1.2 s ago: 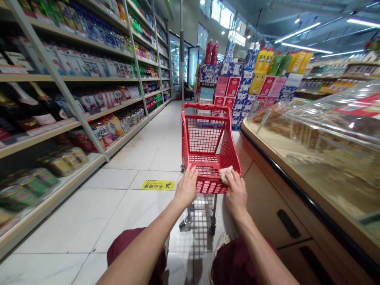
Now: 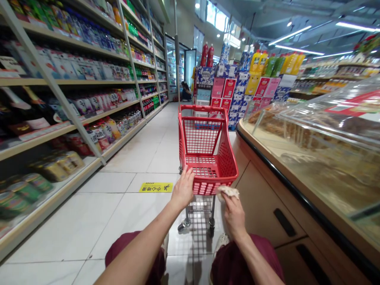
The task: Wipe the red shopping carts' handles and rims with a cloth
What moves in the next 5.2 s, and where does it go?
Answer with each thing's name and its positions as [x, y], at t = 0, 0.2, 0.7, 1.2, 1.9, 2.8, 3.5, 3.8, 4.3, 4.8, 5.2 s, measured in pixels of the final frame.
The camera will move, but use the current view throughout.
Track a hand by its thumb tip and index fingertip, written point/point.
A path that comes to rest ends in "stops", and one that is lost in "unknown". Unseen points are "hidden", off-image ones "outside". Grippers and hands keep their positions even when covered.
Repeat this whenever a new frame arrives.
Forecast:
small white cloth: [229, 192] [233, 183] [226, 179] [221, 174] [222, 176] [231, 174] [217, 176] [217, 175] [220, 181] [215, 179] [209, 187]
left hand: [189, 186]/[195, 174] [189, 186]/[195, 174] [189, 186]/[195, 174] [189, 186]/[195, 173] [188, 186]/[194, 174] [188, 187]/[194, 174] [190, 186]/[195, 173] [191, 186]/[196, 174] [190, 186]/[196, 174] [208, 186]/[210, 183] [211, 187]/[217, 190]
right hand: [227, 202]/[220, 191] [232, 196]/[226, 184] [235, 180]/[230, 170] [221, 182]/[217, 172] [224, 180]/[221, 168] [233, 178]/[227, 168] [216, 183]/[212, 172] [221, 179]/[215, 172] [221, 181]/[218, 177] [217, 180]/[215, 174] [205, 196]/[208, 177]

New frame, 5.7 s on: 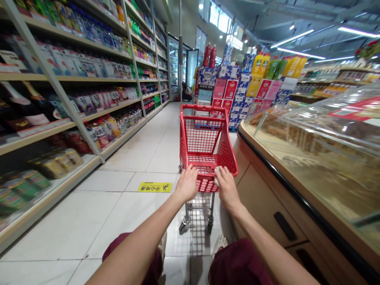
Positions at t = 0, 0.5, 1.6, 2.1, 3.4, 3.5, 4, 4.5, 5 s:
small white cloth: [218, 174] [210, 172] [226, 175] [231, 190] [216, 184] [215, 189] [222, 189] [238, 181] [225, 174]
left hand: [196, 183]/[200, 170] [193, 187]/[199, 172] [192, 190]/[198, 173] [193, 191]/[197, 173] [192, 185]/[197, 174] stops
right hand: [222, 179]/[216, 169] [218, 181]/[211, 171] [223, 181]/[219, 169] [235, 201]/[228, 187] [220, 199]/[212, 189] [218, 200]/[210, 191] [227, 200]/[218, 189] [240, 198]/[235, 184] [225, 183]/[218, 170]

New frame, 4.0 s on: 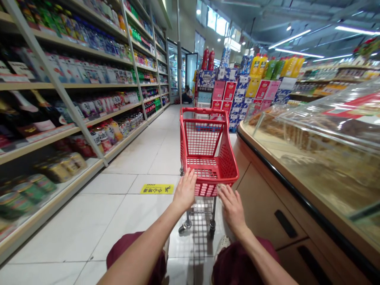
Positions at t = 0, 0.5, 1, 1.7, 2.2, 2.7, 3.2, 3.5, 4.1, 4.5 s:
small white cloth: [221, 188] [237, 180] [224, 174] [231, 173] [226, 174] [204, 178] [213, 176] [206, 178] [217, 179] [224, 176]
right hand: [227, 199]/[217, 189] [239, 198]/[233, 184] [224, 183]/[217, 171] [224, 185]/[217, 172] [222, 184]/[216, 173] [214, 189]/[207, 177] [217, 188]/[210, 176] [216, 190]/[207, 178] [218, 189]/[211, 177] [223, 186]/[217, 174]

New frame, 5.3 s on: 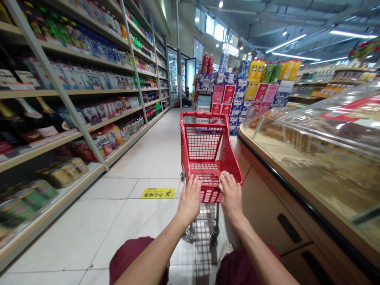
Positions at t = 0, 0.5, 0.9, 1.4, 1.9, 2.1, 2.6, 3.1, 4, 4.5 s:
red shopping cart: [208, 158] [208, 158] [208, 159] [209, 160] [201, 159] [193, 160] [187, 161] stops
small white cloth: [223, 180] [208, 180] [206, 181] [230, 180] [232, 176] [212, 183] [226, 184] [215, 186] [227, 186] [221, 186]
left hand: [195, 197]/[200, 181] [195, 197]/[200, 181] [195, 196]/[200, 181] [201, 194]/[203, 187] [204, 192]/[207, 180] [198, 191]/[200, 177] [195, 189]/[199, 173] [194, 189]/[198, 173] [199, 188]/[202, 173] [187, 177]/[189, 165]
right hand: [224, 191]/[217, 177] [218, 193]/[208, 181] [215, 193]/[205, 182] [233, 192]/[228, 178] [233, 187]/[227, 175] [222, 194]/[212, 180] [227, 197]/[219, 181] [224, 199]/[215, 183] [226, 197]/[220, 180] [227, 198]/[219, 182]

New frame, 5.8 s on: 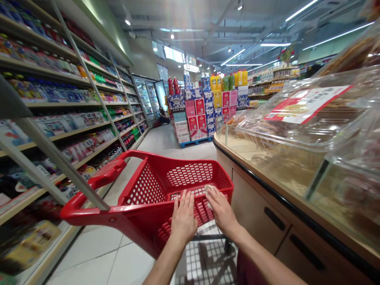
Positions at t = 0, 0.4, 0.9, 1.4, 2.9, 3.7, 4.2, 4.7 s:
red shopping cart: hidden [168, 196] [169, 195] [167, 198] [174, 194] [182, 180] [178, 186] [173, 193]
small white cloth: [209, 191] [226, 209] [218, 199] [204, 208] [145, 222] [195, 192] [210, 199] [226, 207]
right hand: [221, 200]/[211, 187] [234, 216]/[225, 203] [225, 216]/[215, 204] [210, 220]/[198, 211] [148, 227]/[138, 219] [194, 205]/[190, 195] unknown

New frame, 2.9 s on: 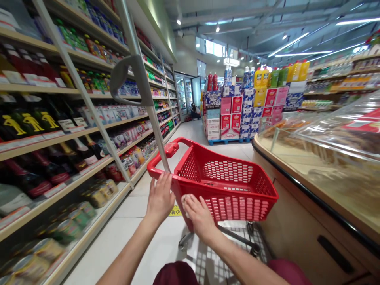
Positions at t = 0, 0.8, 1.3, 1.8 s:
red shopping cart: [215, 186] [219, 175] [216, 180] [213, 185]
small white cloth: [186, 202] [232, 190] [248, 201] [266, 214]
left hand: [170, 190]/[173, 174] [213, 183]/[218, 179] unknown
right hand: [189, 207]/[181, 198] [231, 202]/[227, 191] unknown

